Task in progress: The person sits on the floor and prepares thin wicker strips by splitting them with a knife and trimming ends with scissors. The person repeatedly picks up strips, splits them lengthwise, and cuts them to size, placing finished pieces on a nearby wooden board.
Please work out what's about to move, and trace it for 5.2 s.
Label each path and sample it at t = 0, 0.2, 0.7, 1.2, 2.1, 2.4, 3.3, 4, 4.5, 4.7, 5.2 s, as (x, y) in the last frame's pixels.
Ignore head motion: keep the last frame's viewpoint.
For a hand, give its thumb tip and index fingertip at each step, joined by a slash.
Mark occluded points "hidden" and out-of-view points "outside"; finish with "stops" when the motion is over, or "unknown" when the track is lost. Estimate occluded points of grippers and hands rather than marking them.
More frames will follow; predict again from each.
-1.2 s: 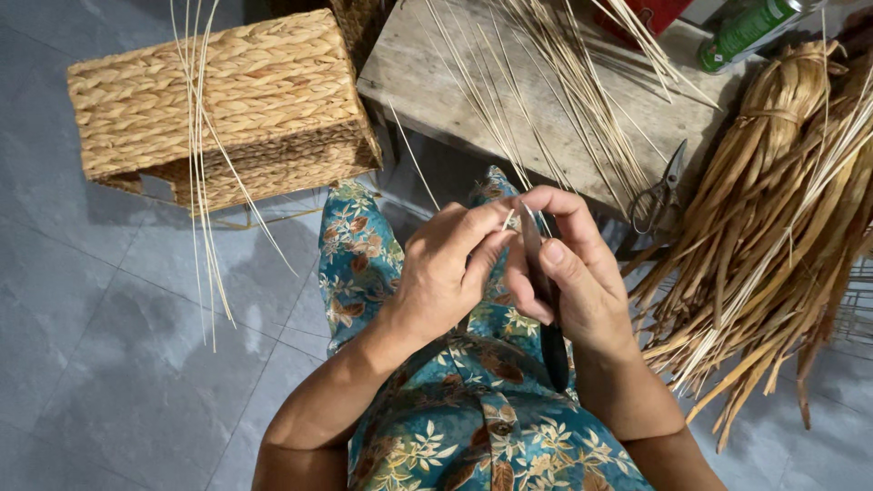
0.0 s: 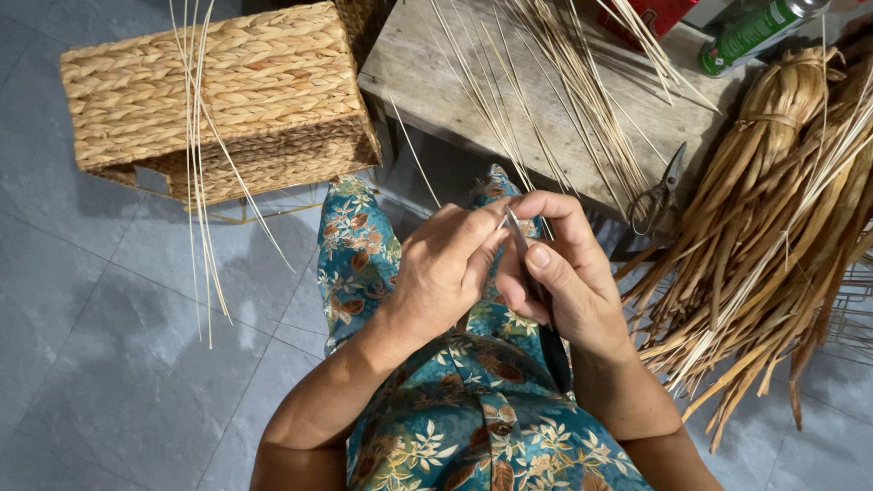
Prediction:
black-handled knife: (542, 297) (540, 298) (539, 298) (518, 298) (519, 279) (511, 278) (517, 297) (484, 248) (615, 264) (615, 242) (582, 246)
thin pale wicker strip: (506, 217) (504, 215) (506, 211) (479, 211) (456, 115) (454, 117) (378, 117) (400, 94) (289, 108) (305, 122) (380, 144)
thin split-off wicker strip: hidden hidden hidden hidden (435, 109) (428, 116) (346, 112) (389, 95) (536, 130) (530, 130) hidden
left hand: (504, 235)/(509, 201) (501, 233)/(506, 204) (490, 234)/(491, 182) (471, 202)/(465, 196) (435, 169)/(414, 184) (455, 159)/(459, 157) (332, 61)/(341, 65) (425, 143)/(428, 142) (271, 90)/(282, 95) (308, 120)/(309, 113) (391, 155)/(391, 139)
right hand: (538, 245)/(518, 213) (535, 243)/(516, 211) (529, 238)/(514, 210) (478, 226)/(465, 212) (483, 198)/(469, 189) (472, 199)/(458, 191) (481, 248)/(461, 240) (431, 223)/(431, 230) (573, 226)/(569, 228) (584, 214)/(582, 215) (523, 198)/(516, 189)

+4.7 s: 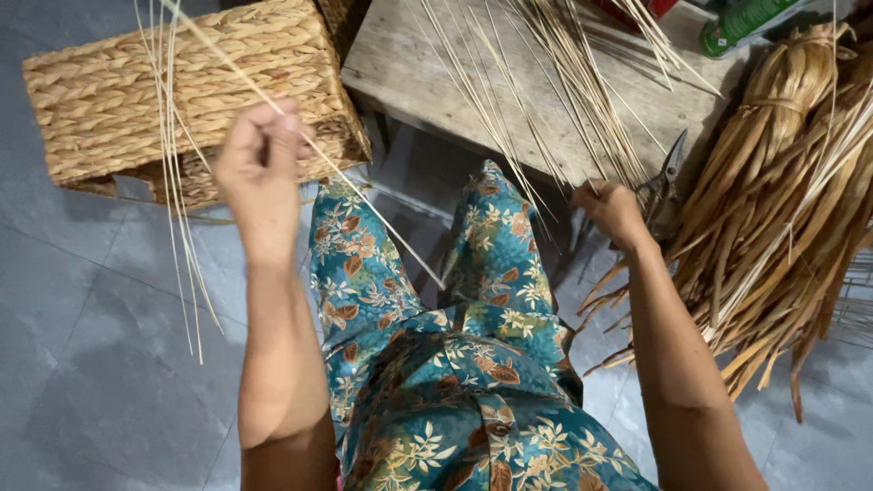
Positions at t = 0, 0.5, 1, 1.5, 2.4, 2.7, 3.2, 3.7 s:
black-handled knife: (614, 230) (579, 236) (531, 245) (573, 216) (561, 165) (579, 170) (579, 178) (595, 165)
thin pale wicker strip: (286, 117) (367, 138) (381, 105) (490, 109) hidden hidden hidden hidden
left hand: (289, 116)/(290, 108) (379, 149)/(378, 133) (337, 92)/(319, 55) (418, 191)/(420, 172) (406, 191)/(410, 182) stops
right hand: (582, 202)/(580, 203) (519, 189)/(511, 179) (487, 220)/(482, 225) (537, 183)/(531, 181) (536, 142)/(550, 132) (562, 138)/(576, 137) (560, 143)/(570, 147) (576, 128)/(586, 132)

